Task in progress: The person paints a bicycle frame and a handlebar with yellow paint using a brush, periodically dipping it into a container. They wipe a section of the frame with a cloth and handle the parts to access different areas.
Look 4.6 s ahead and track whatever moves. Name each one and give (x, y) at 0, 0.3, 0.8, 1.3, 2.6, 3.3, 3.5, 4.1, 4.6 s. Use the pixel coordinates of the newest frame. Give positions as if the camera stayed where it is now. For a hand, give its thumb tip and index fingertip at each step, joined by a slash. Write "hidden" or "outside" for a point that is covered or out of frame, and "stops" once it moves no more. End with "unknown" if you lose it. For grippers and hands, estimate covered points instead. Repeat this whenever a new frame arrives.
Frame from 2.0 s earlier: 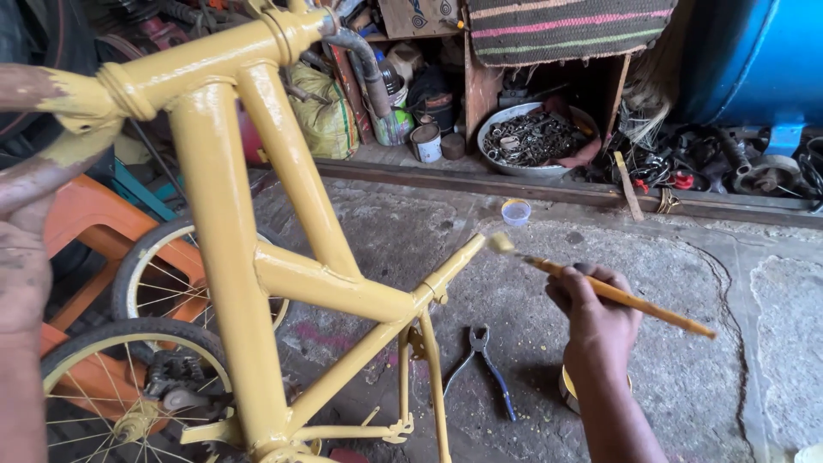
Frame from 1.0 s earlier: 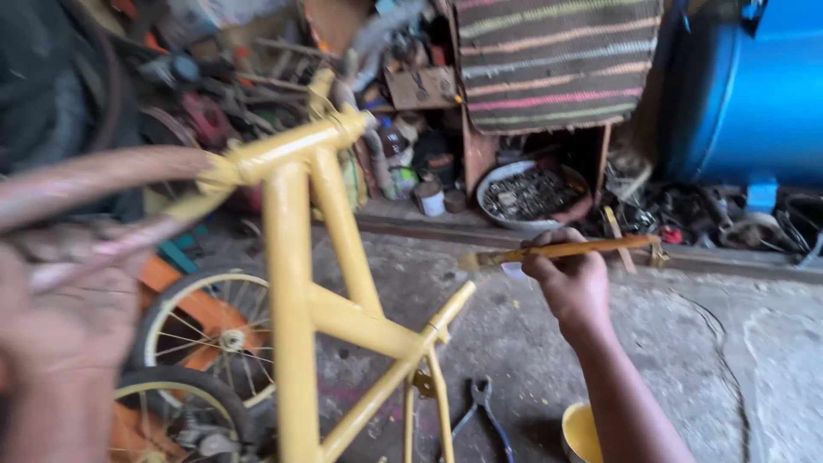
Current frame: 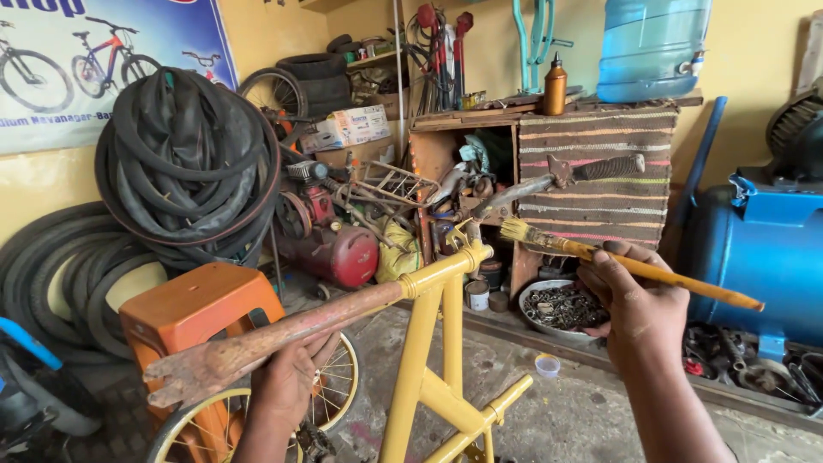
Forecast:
yellow bicycle frame with fork and handlebar: (440, 396) (434, 403) (437, 408) (445, 408) (439, 436) (447, 392) (431, 385) (424, 395) (419, 421)
paintbrush with orange handle: (633, 266) (631, 273) (584, 265) (623, 239) (719, 245) (527, 336) (472, 326) (451, 331) (439, 346)
left hand: (301, 334)/(318, 325) (291, 337)/(310, 326) (290, 345)/(308, 331) (353, 344)/(362, 319) (426, 320)/(420, 272) (333, 320)/(320, 329) (339, 317)/(330, 324) (338, 312)/(329, 324) (324, 294)/(328, 314)
right hand: (602, 256)/(609, 250) (601, 269)/(610, 257) (537, 269)/(544, 257) (615, 241)/(620, 223) (696, 303)/(698, 302) (487, 313)/(486, 298) (446, 309)/(448, 296) (426, 327)/(436, 308) (408, 336)/(415, 316)

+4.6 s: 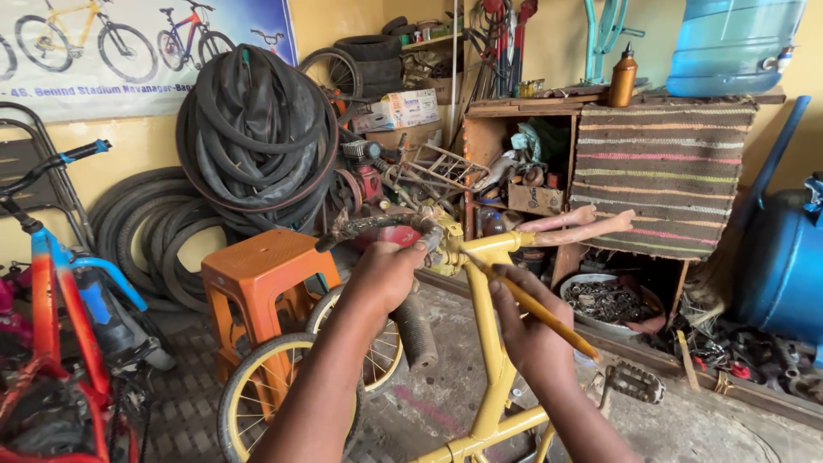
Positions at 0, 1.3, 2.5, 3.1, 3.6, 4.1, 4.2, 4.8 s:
yellow bicycle frame with fork and handlebar: (499, 360) (518, 351) (541, 369) (554, 365) (554, 355) (559, 338) (561, 329) (557, 356)
paintbrush with orange handle: (522, 298) (721, 291) (645, 363) (775, 371) outside outside outside (648, 451)
left hand: (422, 246)/(420, 266) (375, 287)/(380, 252) (394, 280)/(412, 252) (405, 266)/(417, 247) (458, 304)/(459, 288) (444, 295)/(451, 273) (445, 283)/(452, 259) (442, 270)/(442, 267)
right hand: (495, 288)/(500, 273) (688, 268)/(679, 261) (611, 361)/(609, 343) (737, 368)/(744, 365) outside outside outside (636, 437)/(637, 429)

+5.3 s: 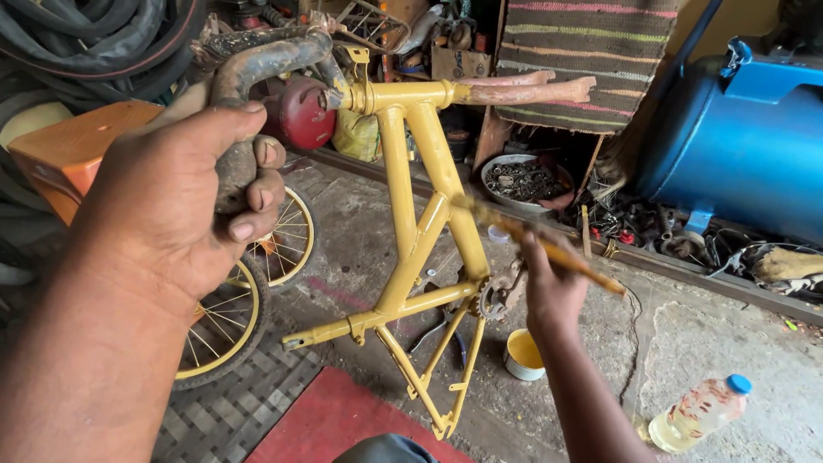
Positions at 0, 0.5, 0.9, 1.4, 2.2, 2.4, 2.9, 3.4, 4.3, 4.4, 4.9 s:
yellow bicycle frame with fork and handlebar: (431, 224) (422, 232) (394, 247) (412, 249) (395, 234) (384, 229) (410, 233) (422, 232) (377, 287) (379, 297) (412, 341)
paintbrush with orange handle: (538, 244) (537, 221) (476, 302) (610, 348) (572, 369) (563, 370) (537, 394) (500, 330) (762, 133) (739, 120) (680, 244)
left hand: (252, 113)/(265, 99) (257, 109)/(270, 96) (193, 110)/(211, 100) (278, 130)/(262, 84) (223, 122)/(221, 159) (238, 143)/(222, 171) (268, 147)/(261, 167) (327, 134)/(319, 126) (3, 154)/(55, 73) outside outside
right hand: (528, 240)/(528, 227) (519, 213)/(518, 207) (475, 304)/(485, 290) (609, 337)/(608, 331) (563, 361)/(563, 359) (562, 361)/(558, 357) (535, 386)/(531, 384) (498, 328)/(497, 322) (756, 156)/(768, 128) (748, 126)/(733, 116) (654, 215)/(648, 181)

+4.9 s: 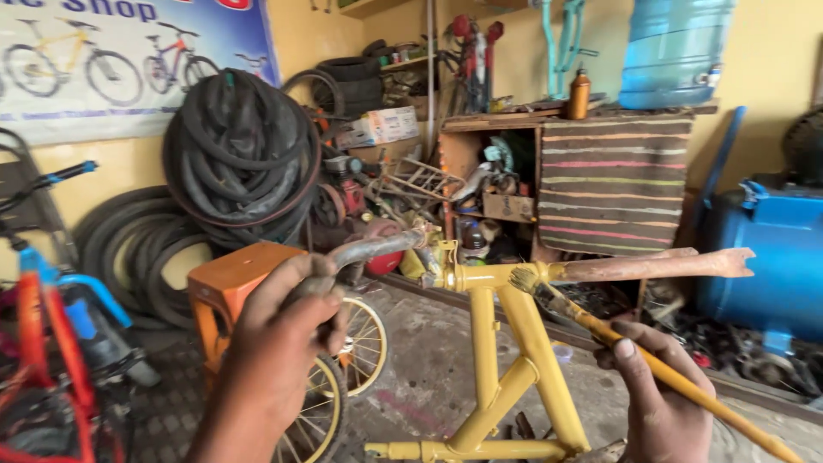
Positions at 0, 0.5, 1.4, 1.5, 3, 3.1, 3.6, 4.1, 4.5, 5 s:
yellow bicycle frame with fork and handlebar: (512, 386) (509, 405) (473, 387) (479, 388) (485, 387) (485, 389) (488, 382) stops
paintbrush with orange handle: (643, 360) (748, 287) (705, 294) (700, 302) (609, 243) (626, 236) (633, 279) (631, 297) (630, 295) (630, 276)
left hand: (332, 293)/(334, 278) (276, 369)/(288, 317) (332, 335)/(313, 313) (341, 334)/(319, 315) (357, 329)/(333, 318) (355, 332)/(334, 325) (353, 331)/(334, 306) (352, 332)/(337, 307) (355, 333)/(339, 311) (354, 329)/(337, 321)
right hand: (624, 344)/(623, 326) (722, 277)/(724, 254) (675, 275)/(667, 271) (667, 285)/(660, 277) (576, 249)/(576, 243) (588, 241)/(587, 238) (600, 268)/(605, 258) (595, 276)/(604, 264) (608, 277)/(614, 268) (608, 269)/(611, 258)

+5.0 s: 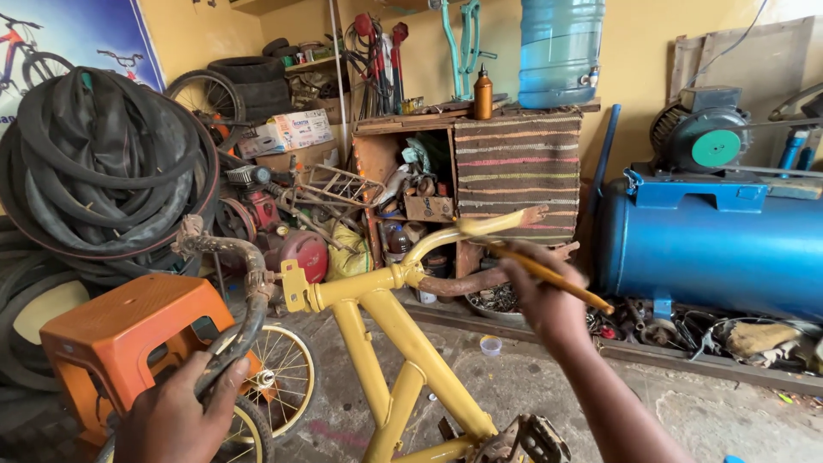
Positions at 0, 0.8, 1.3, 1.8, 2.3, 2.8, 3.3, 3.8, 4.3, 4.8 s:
yellow bicycle frame with fork and handlebar: (404, 392) (423, 385) (422, 385) (422, 386) (432, 375) (423, 374) (419, 375) (418, 378) (417, 382) (425, 385)
paintbrush with orange handle: (532, 266) outside outside (568, 462) outside (620, 315) (531, 300) (550, 287) (618, 268) (644, 279)
left hand: (242, 365)/(223, 357) (292, 343)/(286, 351) unknown
right hand: (511, 261)/(514, 249) outside outside outside outside (609, 299)/(601, 292) (515, 291)/(512, 286) (530, 276)/(524, 276) (587, 257)/(586, 254) (614, 265)/(608, 264)

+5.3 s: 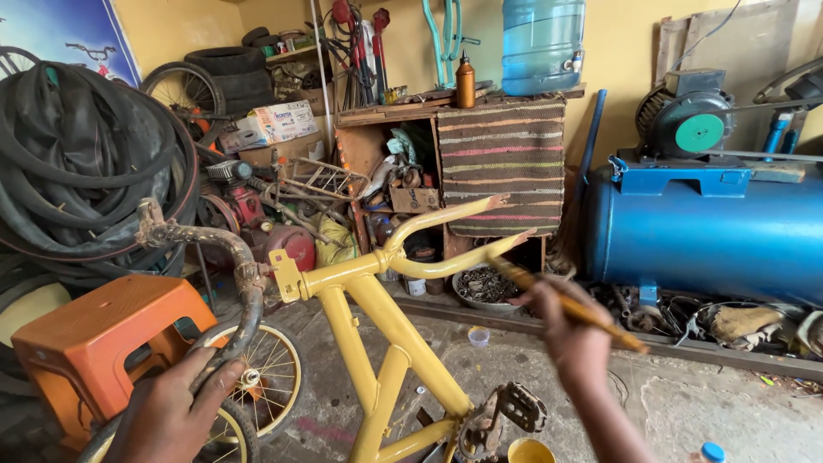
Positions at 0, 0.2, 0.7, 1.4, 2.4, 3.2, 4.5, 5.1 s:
yellow bicycle frame with fork and handlebar: (390, 378) (385, 380) (398, 379) (396, 367) (401, 374) (408, 375) (391, 405) (383, 397)
paintbrush with orange handle: (563, 301) (552, 315) (617, 345) (550, 461) (658, 429) (545, 320) (534, 332) (552, 287)
left hand: (240, 363)/(222, 355) (214, 341)/(197, 361) (264, 301)/(226, 281) (258, 233)/(254, 241) (202, 241)/(211, 263) (70, 196)/(115, 240) (32, 219)/(77, 254) (41, 224)/(72, 254)
right hand: (537, 291)/(534, 284) (526, 302)/(519, 294) (611, 332)/(610, 326) (542, 458)/(545, 451) (672, 416)/(658, 413) (522, 296)/(521, 282) (492, 323)/(496, 299) (522, 275)/(525, 257)

